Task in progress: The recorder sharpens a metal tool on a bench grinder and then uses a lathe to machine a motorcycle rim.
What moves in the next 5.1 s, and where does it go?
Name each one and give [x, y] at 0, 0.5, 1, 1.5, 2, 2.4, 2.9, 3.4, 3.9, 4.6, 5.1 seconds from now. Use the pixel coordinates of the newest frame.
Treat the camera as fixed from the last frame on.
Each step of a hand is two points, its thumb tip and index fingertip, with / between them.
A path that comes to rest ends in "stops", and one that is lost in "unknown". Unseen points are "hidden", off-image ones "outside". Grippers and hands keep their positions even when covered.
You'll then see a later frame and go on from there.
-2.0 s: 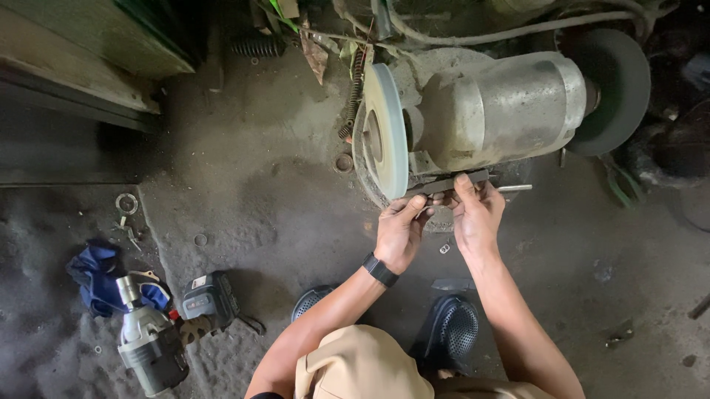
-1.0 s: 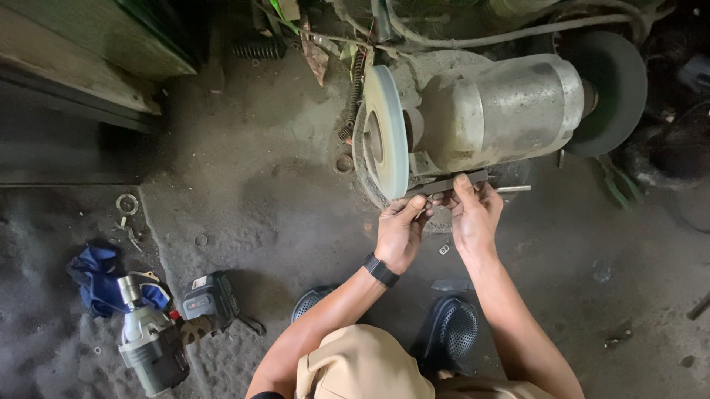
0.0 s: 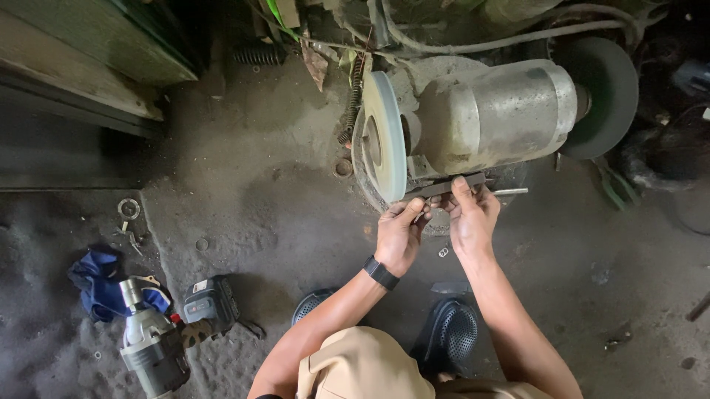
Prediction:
dark square-shank metal lathe tool: [440, 187] [440, 187] [439, 188] [439, 187] [439, 187] [439, 186] [439, 186] [439, 186] [446, 197] [490, 284] [496, 288]
left hand: [417, 200]/[420, 201] [417, 200]/[422, 200] [418, 201]/[422, 202] [418, 200]/[422, 201] [416, 200]/[420, 201] [416, 199]/[419, 201] [416, 199]/[420, 201] [415, 199]/[419, 199] [423, 214]/[428, 208] [444, 287]/[453, 270] [440, 289]/[450, 277]
right hand: [459, 179]/[455, 177] [460, 179]/[455, 177] [459, 179]/[453, 178] [460, 178]/[455, 177] [459, 178]/[453, 175] [459, 177]/[454, 175] [458, 177]/[454, 178] [458, 177]/[454, 178] [468, 192]/[466, 183] [521, 294]/[517, 274] [521, 300]/[523, 278]

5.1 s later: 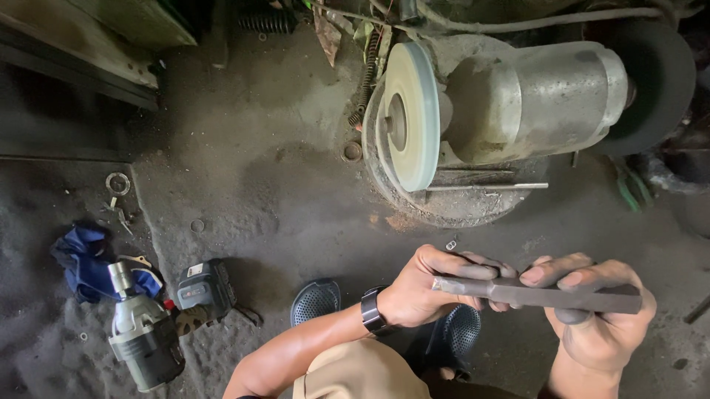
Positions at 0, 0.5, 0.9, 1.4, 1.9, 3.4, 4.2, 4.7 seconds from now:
dark square-shank metal lathe tool: [537, 295] [536, 289] [473, 192] [463, 179] stops
left hand: [471, 292]/[483, 279] [476, 293]/[493, 271] [451, 211]/[454, 202] [441, 192]/[439, 196] [443, 191]/[441, 194] [441, 189]/[443, 191] [442, 188]/[445, 190] [442, 188]/[448, 188]
right hand: [566, 310]/[568, 286] [570, 304]/[567, 275] [496, 184]/[489, 176] [485, 173]/[477, 168] [486, 172]/[478, 166] stops

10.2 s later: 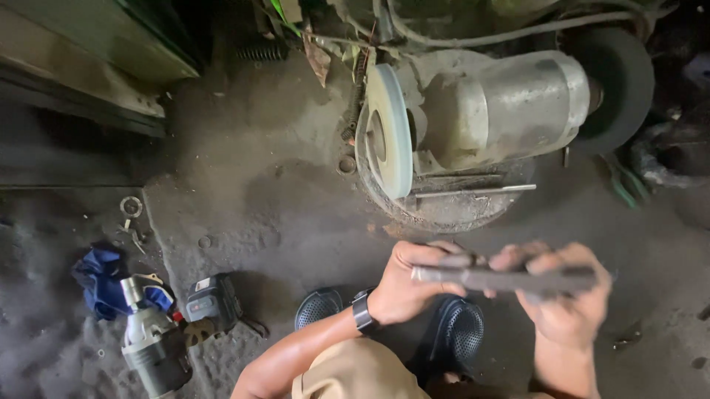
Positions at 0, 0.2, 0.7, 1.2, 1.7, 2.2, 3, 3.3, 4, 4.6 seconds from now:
dark square-shank metal lathe tool: [504, 278] [506, 304] [506, 300] outside [655, 52] outside [407, 242] [397, 240] [395, 234] [391, 231]
left hand: [460, 291]/[467, 267] [456, 300]/[465, 282] [455, 303]/[466, 283] [472, 292]/[483, 286] [405, 255]/[412, 257] [423, 260]/[426, 270] [393, 239]/[399, 232] [388, 231]/[392, 231] [389, 228]/[389, 230] [386, 222]/[387, 226]
right hand: [538, 282]/[555, 253] [544, 318]/[537, 297] [543, 313]/[539, 291] outside [649, 60]/[664, 41] outside [406, 244]/[405, 241] [397, 242]/[395, 240] [394, 236]/[391, 236] [390, 231]/[387, 229]

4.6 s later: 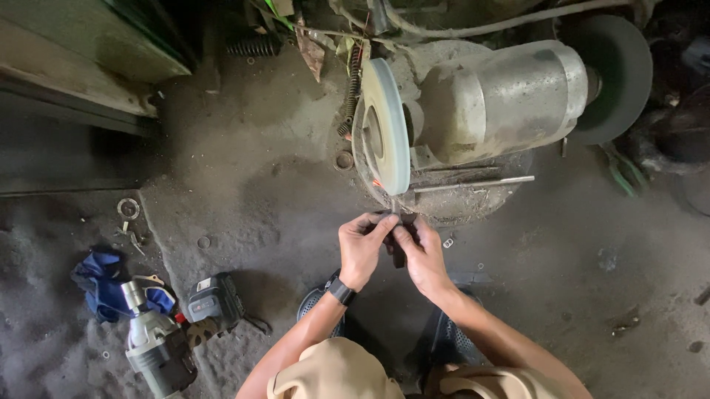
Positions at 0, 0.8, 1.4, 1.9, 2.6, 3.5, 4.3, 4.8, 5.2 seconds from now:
dark square-shank metal lathe tool: [397, 228] [397, 229] [396, 229] [396, 228] [396, 229] [396, 228] [399, 234] [428, 297] [431, 307]
left hand: [391, 219]/[393, 223] [392, 218]/[393, 220] [392, 217]/[394, 220] [393, 217]/[395, 219] [391, 217]/[393, 220] [393, 216]/[394, 216] [394, 225]/[394, 228] [422, 299]/[427, 287] [423, 310]/[431, 296]
right hand: [396, 228]/[392, 226] [395, 227]/[393, 224] [396, 227]/[395, 230] [396, 227]/[394, 225] [396, 227]/[394, 222] [396, 226]/[395, 226] [401, 231]/[398, 230] [430, 296]/[438, 274] [433, 309]/[441, 283]

